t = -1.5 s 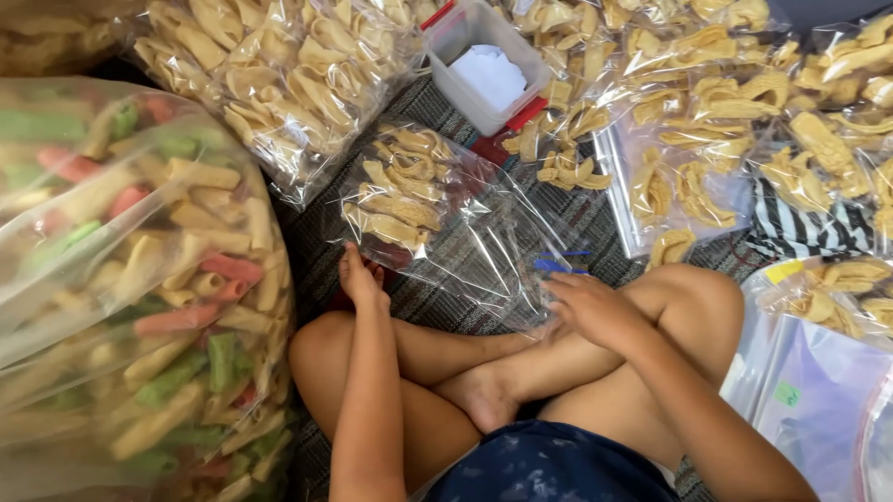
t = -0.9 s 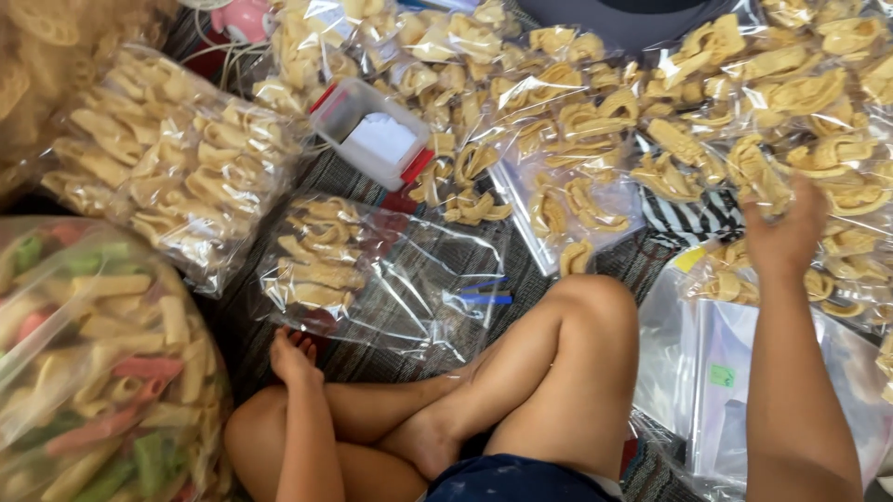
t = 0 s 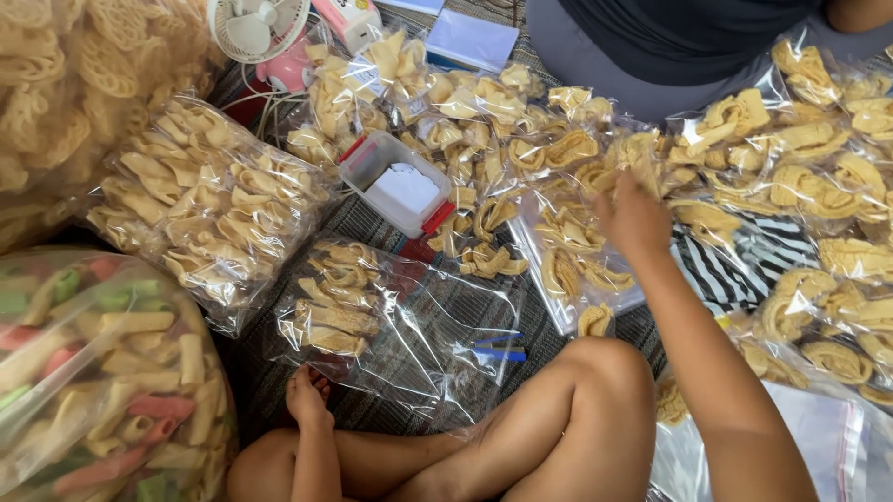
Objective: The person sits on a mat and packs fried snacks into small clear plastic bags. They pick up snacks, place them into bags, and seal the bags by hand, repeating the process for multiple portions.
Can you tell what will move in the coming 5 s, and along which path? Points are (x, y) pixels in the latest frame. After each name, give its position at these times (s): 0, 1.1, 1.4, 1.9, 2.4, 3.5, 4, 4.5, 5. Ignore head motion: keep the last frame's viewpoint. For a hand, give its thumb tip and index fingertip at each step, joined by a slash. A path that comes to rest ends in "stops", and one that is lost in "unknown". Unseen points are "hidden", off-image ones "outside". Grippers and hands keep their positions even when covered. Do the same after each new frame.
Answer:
large clear bag of snack packets: (391, 328) (391, 328) (391, 328) (391, 328) (391, 328) (371, 327) (394, 320) (378, 328) (367, 335)
small packet of yellow crackers: (635, 165) (368, 421) (364, 440) (346, 453) outside (439, 366) (399, 214) (504, 401) (442, 416)
left hand: (303, 368)/(307, 364) (404, 418)/(388, 401) (397, 444)/(383, 425) (372, 444)/(390, 429) outside/(366, 500) (472, 426)/(463, 409) (488, 425)/(457, 406) (442, 407)/(441, 411) (442, 425)/(435, 427)
right hand: (601, 195)/(611, 191) (417, 410)/(404, 381) (408, 434)/(403, 394) (400, 466)/(399, 404) outside/(407, 493) (445, 357)/(457, 337) (412, 226)/(432, 178) (545, 400)/(537, 353) (470, 394)/(459, 375)

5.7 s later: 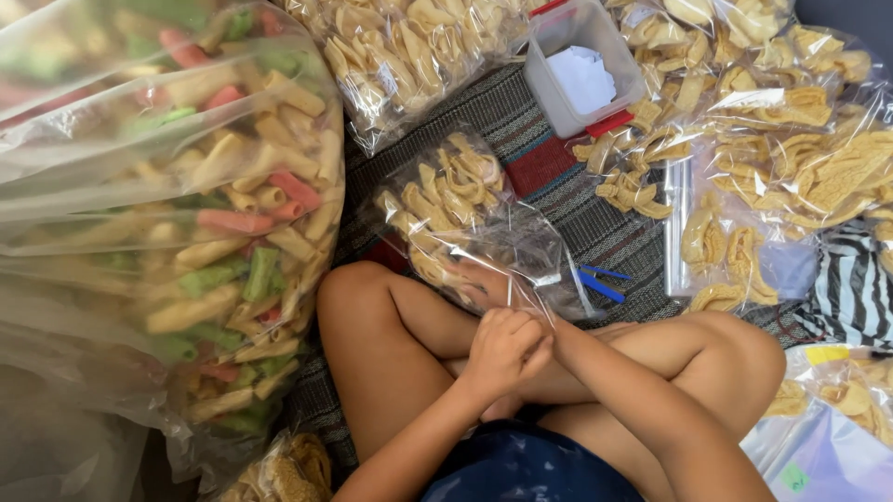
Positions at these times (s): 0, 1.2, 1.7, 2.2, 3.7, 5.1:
large clear bag of snack packets: (474, 234) (496, 226) (488, 230) (502, 224) (498, 230) (484, 226)
small packet of yellow crackers: (440, 268) (440, 240) (412, 225) (419, 220) (413, 214) (398, 203)
left hand: (556, 339)/(536, 344) (419, 197)/(406, 215) (416, 215)/(414, 229) (423, 204)/(418, 220) (451, 220)/(390, 230) (475, 177)/(471, 152)
right hand: (450, 288)/(439, 265) (451, 263)/(448, 239) (466, 238)/(465, 213) (464, 256)/(465, 231) (475, 252)/(479, 253) (485, 194)/(479, 188)

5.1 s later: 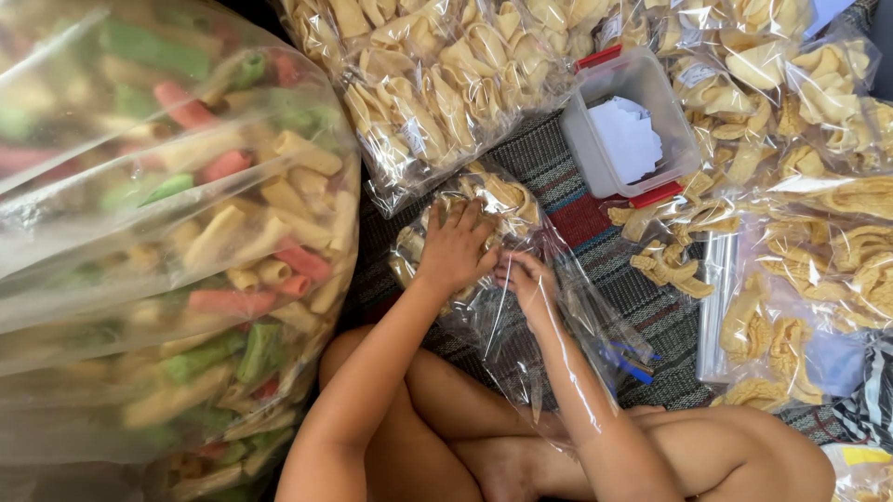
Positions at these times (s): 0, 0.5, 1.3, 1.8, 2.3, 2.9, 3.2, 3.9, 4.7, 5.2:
large clear bag of snack packets: (502, 286) (498, 288) (499, 295) (513, 301) (503, 287) stops
small packet of yellow crackers: (410, 257) (409, 256) (411, 277) stops
small packet of yellow crackers: hidden hidden hidden hidden outside outside (649, 431) (700, 469) (658, 450) (559, 338)
left hand: (501, 248)/(497, 217) (513, 241)/(515, 202) (522, 229)/(529, 199) (532, 227)/(526, 180) (433, 333)/(402, 310) outside/(659, 455) (636, 487)/(616, 418) (575, 412)/(571, 353) (557, 407)/(551, 348) (573, 422)/(574, 356)
right hand: (509, 262)/(503, 254) (500, 249)/(502, 245) (524, 228)/(526, 205) (788, 447)/(781, 414) outside outside outside/(759, 429) (706, 455)/(664, 405) (644, 433)/(613, 399) (553, 366)/(561, 324)

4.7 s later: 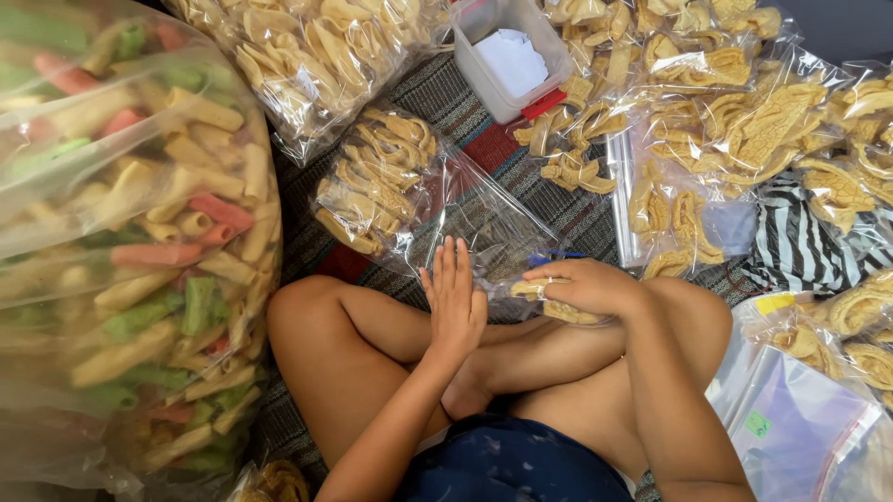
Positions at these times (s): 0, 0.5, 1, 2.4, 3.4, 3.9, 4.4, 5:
small packet of yellow crackers: (558, 300) (475, 239) (456, 197) (425, 181) (429, 192) stops
small packet of curled yellow crackers: (695, 226) (695, 226) (695, 226) (695, 226) (695, 226) (695, 226) (736, 213) (812, 273)
left hand: (476, 292)/(461, 241) (488, 297)/(476, 238) (483, 264)/(476, 214) (421, 202)/(429, 170) (422, 204)/(430, 175) (436, 204)/(422, 154) (516, 301)/(511, 256) (571, 315)/(580, 287)
right hand: (547, 290)/(523, 275) (480, 270)/(479, 231) (464, 210)/(470, 186) (419, 209)/(424, 206) (545, 236)/(559, 234) (716, 247)/(744, 222) (721, 234)/(760, 195) (857, 305)/(792, 262)

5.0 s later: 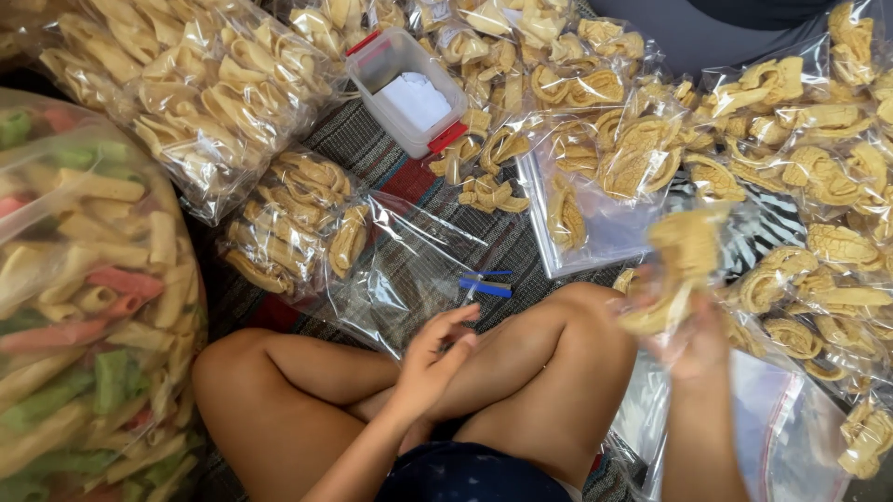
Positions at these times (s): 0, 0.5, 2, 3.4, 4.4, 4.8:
large clear bag of snack packets: (349, 248) (349, 248) (349, 248) (328, 243) (327, 250) (353, 252)
small packet of curled yellow crackers: (677, 268) (429, 351) (422, 375) (452, 324) (382, 297) (399, 255)
small packet of yellow crackers: (628, 280) (628, 280) (614, 275) (480, 332) (401, 291) (416, 240)
left hand: (471, 338)/(477, 309) (434, 342)/(438, 329) (394, 343)/(442, 326) (400, 317)/(392, 280) (377, 328)/(329, 322) (379, 333)/(378, 327)
right hand: (700, 295)/(652, 261) (429, 385)/(436, 329) (635, 308)/(623, 284) (455, 336)/(440, 309) (380, 314)/(376, 273) (413, 275)/(403, 240)

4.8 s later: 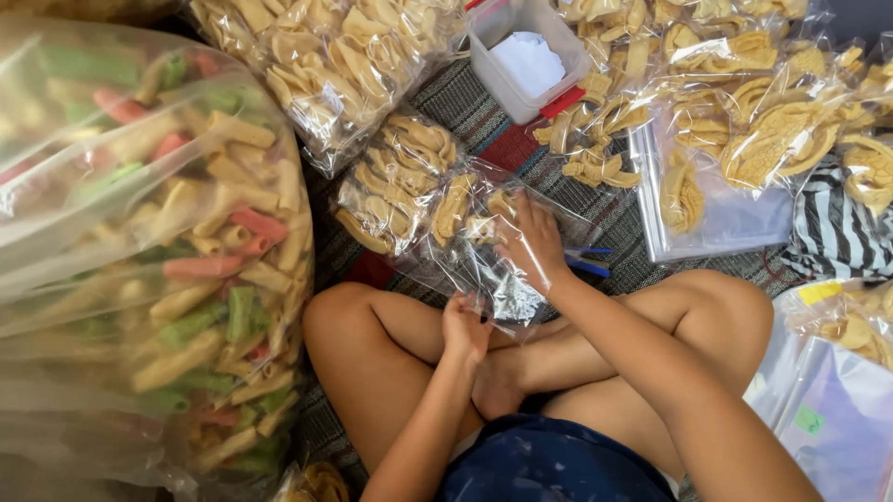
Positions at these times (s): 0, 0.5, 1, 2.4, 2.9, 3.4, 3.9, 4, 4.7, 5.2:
small packet of curled yellow crackers: (491, 223) (493, 216) (488, 205) (505, 207) stops
small packet of yellow crackers: (508, 209) (508, 204) (500, 189) (517, 187) stops
small packet of curved yellow crackers: (681, 194) (681, 194) (681, 194) (681, 194) (681, 194) (681, 189) (532, 277) (516, 287) (572, 279) (497, 235)
small packet of broken cracker pieces: (599, 169) (599, 169) (599, 169) (599, 169) (599, 169) (599, 169) (496, 149) (482, 124) stops
left hand: (466, 299)/(463, 293) (474, 299)/(464, 301) (468, 303)/(459, 297) (387, 244)/(373, 261) unknown
right hand: (505, 244)/(501, 208) (505, 248)/(483, 234) (501, 221)/(470, 211) (523, 329)/(554, 277) (707, 180)/(718, 158) (670, 200)/(709, 171) (537, 324)/(567, 259) (539, 325)/(555, 261) (566, 280)/(554, 261) (502, 256)/(489, 233)

